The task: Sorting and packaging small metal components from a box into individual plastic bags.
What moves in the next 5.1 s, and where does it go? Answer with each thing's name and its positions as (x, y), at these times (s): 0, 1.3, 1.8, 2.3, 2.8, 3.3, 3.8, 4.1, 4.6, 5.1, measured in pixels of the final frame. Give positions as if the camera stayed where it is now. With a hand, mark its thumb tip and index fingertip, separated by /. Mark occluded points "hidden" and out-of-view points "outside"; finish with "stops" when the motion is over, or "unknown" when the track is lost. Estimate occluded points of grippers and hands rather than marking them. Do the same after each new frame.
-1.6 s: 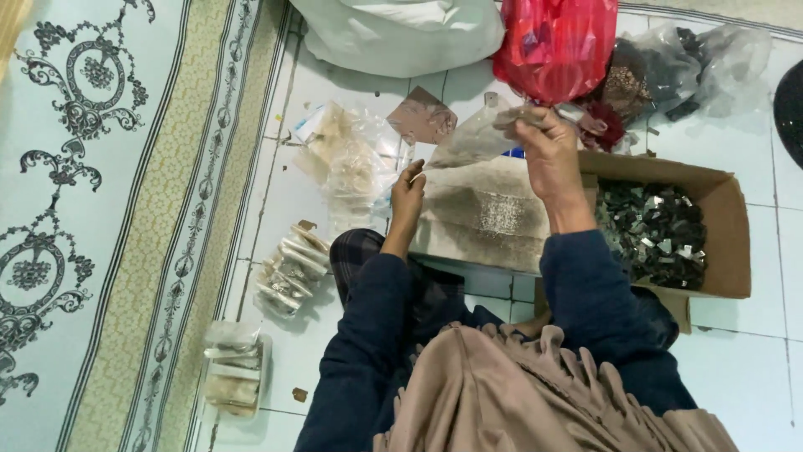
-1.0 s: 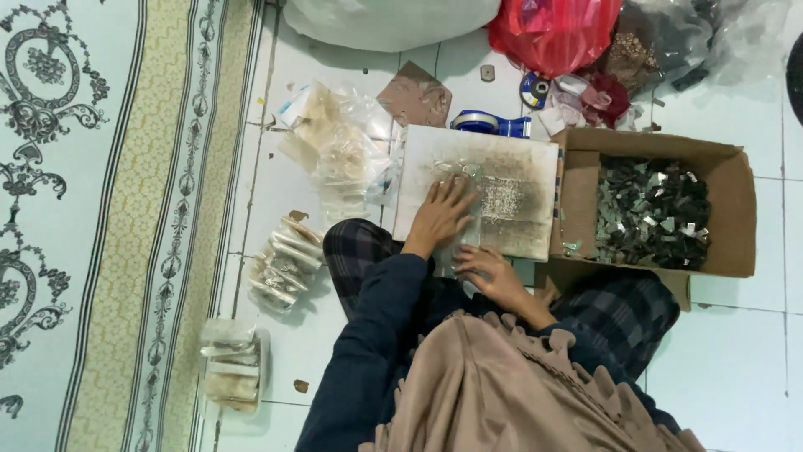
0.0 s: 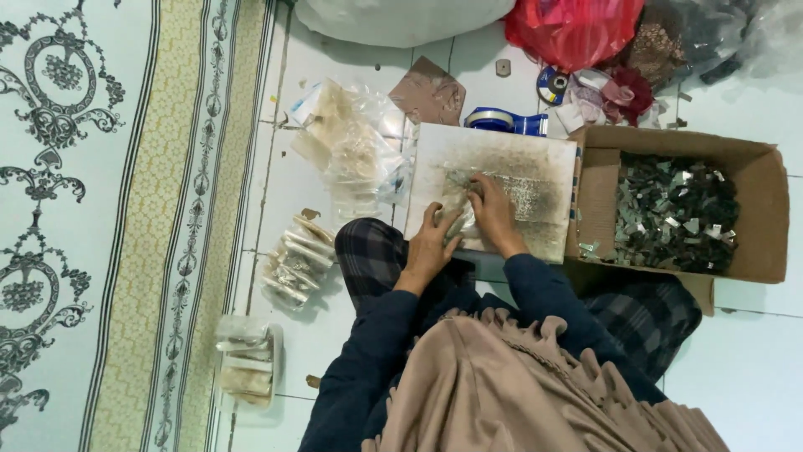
small clear plastic bag of metal pieces: (459, 208) (472, 206) stops
left hand: (457, 235)/(460, 211) (462, 213)/(458, 208) (460, 234)/(463, 219) (458, 214)/(456, 207) (460, 218)/(459, 214) (470, 208)/(473, 206) (464, 208)/(463, 210) stops
right hand: (469, 194)/(470, 178) (486, 215)/(489, 207) (479, 232)/(486, 213) (488, 217)/(495, 209) (489, 215)/(493, 212) (485, 209)/(493, 205) (537, 128)/(537, 125) (528, 135)/(533, 132) (536, 129)/(531, 125) (555, 128)/(556, 117)

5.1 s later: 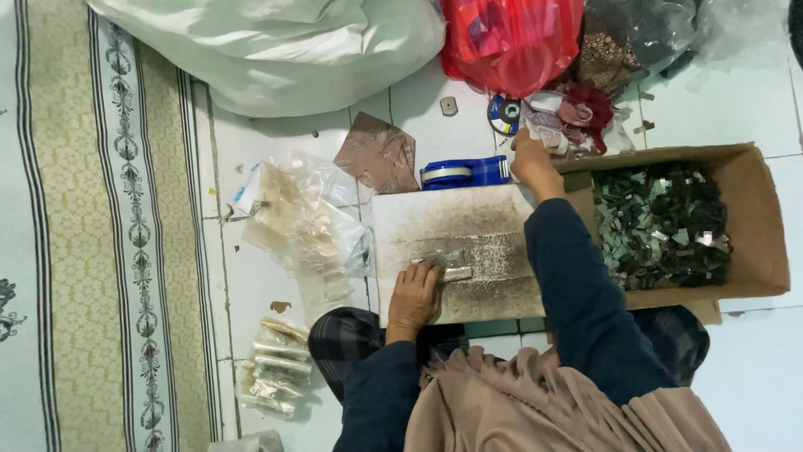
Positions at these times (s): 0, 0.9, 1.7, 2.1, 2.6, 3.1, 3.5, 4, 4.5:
small clear plastic bag of metal pieces: (445, 267) (448, 276) (444, 297) (427, 304) (259, 424) outside stops
left hand: (438, 280)/(441, 267) (447, 282)/(449, 275) (452, 290)/(439, 279) (428, 280)/(422, 277) (275, 383)/(266, 375) outside (248, 451)/(230, 448) (366, 321)/(360, 308) (403, 232)/(404, 217)
right hand: (518, 159)/(517, 146) (477, 272)/(439, 232) (461, 273)/(447, 218) (435, 283)/(442, 268) (310, 366)/(313, 354) (248, 438)/(242, 430) outside/(266, 443) (395, 263)/(389, 253) (424, 247)/(426, 230)

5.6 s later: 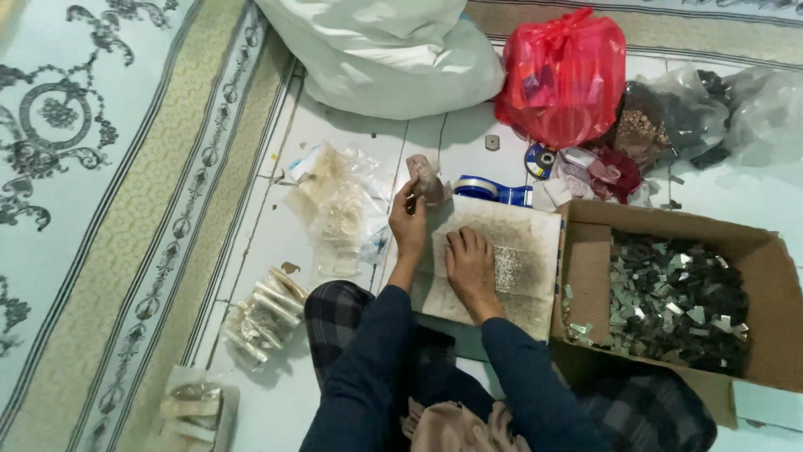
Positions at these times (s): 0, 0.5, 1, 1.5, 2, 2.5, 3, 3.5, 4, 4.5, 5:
brown cloth rag: (425, 181) (479, 280) (480, 290) (449, 286) (394, 175) (421, 160) stops
bunch of small metal pieces: hidden hidden hidden hidden hidden hidden hidden (518, 296) (552, 287) stops
left hand: (424, 199)/(416, 178) (488, 294)/(468, 257) (453, 281)/(436, 253) (428, 274)/(423, 251) (384, 143)/(371, 136) (480, 174)/(478, 160) (560, 265)/(562, 259) (556, 258)/(565, 255) (567, 259)/(572, 271) (572, 261)/(582, 268) (564, 259)/(578, 264)
right hand: (445, 246)/(449, 234) (499, 271)/(480, 252) (510, 291)/(476, 272) (493, 335)/(463, 293) (483, 313)/(460, 302) (526, 315)/(521, 297) (516, 301)/(519, 292) (530, 311)/(529, 304) (574, 294)/(584, 279) (607, 295)/(612, 281) (605, 307)/(608, 291)

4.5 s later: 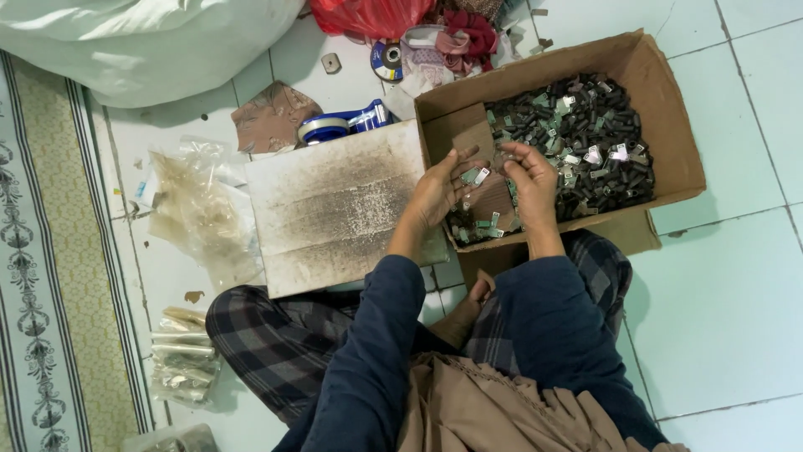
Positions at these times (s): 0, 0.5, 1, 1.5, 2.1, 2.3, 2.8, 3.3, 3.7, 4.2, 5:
bunch of small metal pieces: (476, 177) (471, 178) (475, 182) (476, 168) (366, 195) (361, 200) (340, 210) stops
bunch of small metal pieces: hidden hidden hidden hidden hidden hidden hidden hidden (481, 170) (481, 155) (463, 137)
left hand: (454, 146)/(475, 145) (449, 146)/(471, 143) (453, 145)/(475, 147) (454, 144)/(472, 139) (331, 182)/(346, 167) (342, 175)/(350, 162) (462, 184)/(457, 165) (465, 193)/(463, 195) (469, 173)/(468, 174) (477, 156)/(476, 155) (460, 133)/(462, 131)
right hand: (505, 160)/(503, 144) (507, 174)/(502, 157) (490, 175)/(475, 161) (499, 180)/(486, 168) (383, 205)/(366, 187) (416, 183)/(401, 169) (480, 178)/(476, 171) (483, 188)/(481, 198) (487, 167)/(485, 161) (485, 155)/(488, 145) (455, 179)/(458, 183)

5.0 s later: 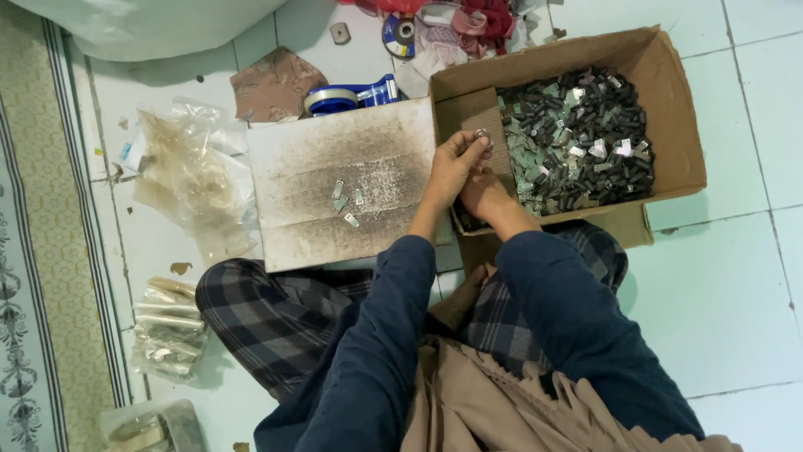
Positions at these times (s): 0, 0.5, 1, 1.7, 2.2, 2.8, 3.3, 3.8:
bunch of small metal pieces: (482, 142) (480, 142) (422, 179) (357, 205) stops
bunch of small metal pieces: hidden hidden hidden hidden hidden (507, 197) (506, 179) (505, 185)
left hand: (484, 140)/(485, 138) (483, 142)/(484, 137) (425, 187)/(420, 179) (407, 198)/(416, 180) (497, 209)/(498, 217) (490, 194)/(492, 200) (501, 185)/(504, 175) (502, 185)/(504, 181)
right hand: (463, 181)/(466, 185) (471, 185)/(477, 182) (453, 185)/(448, 173) (478, 173)/(472, 162) (516, 215)/(513, 211) (513, 202)/(504, 193) (519, 179)/(515, 166) (518, 174)/(512, 167)

